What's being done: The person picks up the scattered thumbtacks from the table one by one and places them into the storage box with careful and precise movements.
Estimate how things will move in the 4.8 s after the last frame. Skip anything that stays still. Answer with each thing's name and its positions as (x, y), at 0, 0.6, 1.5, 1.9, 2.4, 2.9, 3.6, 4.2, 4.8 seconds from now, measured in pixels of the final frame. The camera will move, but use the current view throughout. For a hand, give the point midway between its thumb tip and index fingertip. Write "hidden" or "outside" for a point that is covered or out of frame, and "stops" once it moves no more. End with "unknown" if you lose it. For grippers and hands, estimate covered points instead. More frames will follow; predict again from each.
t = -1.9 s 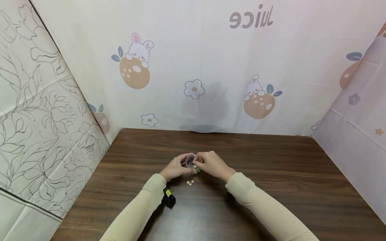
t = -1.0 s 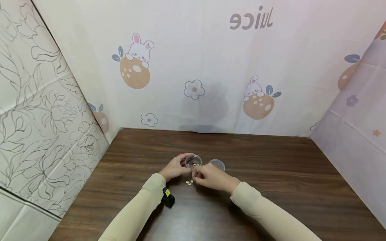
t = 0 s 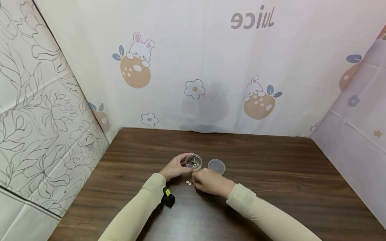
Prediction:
right hand: (200, 185) (200, 177) (200, 163) (199, 163) (199, 163) (201, 169) (197, 186) (197, 187) (197, 184)

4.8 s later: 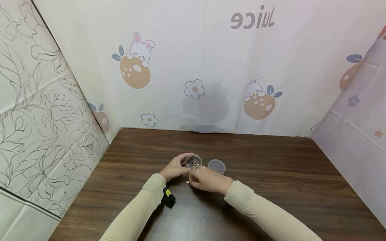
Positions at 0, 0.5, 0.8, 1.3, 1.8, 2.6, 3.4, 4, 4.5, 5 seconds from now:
right hand: (197, 184) (199, 170) (200, 165) (199, 164) (199, 163) (197, 179) (195, 185) (196, 187) (197, 182) (199, 170)

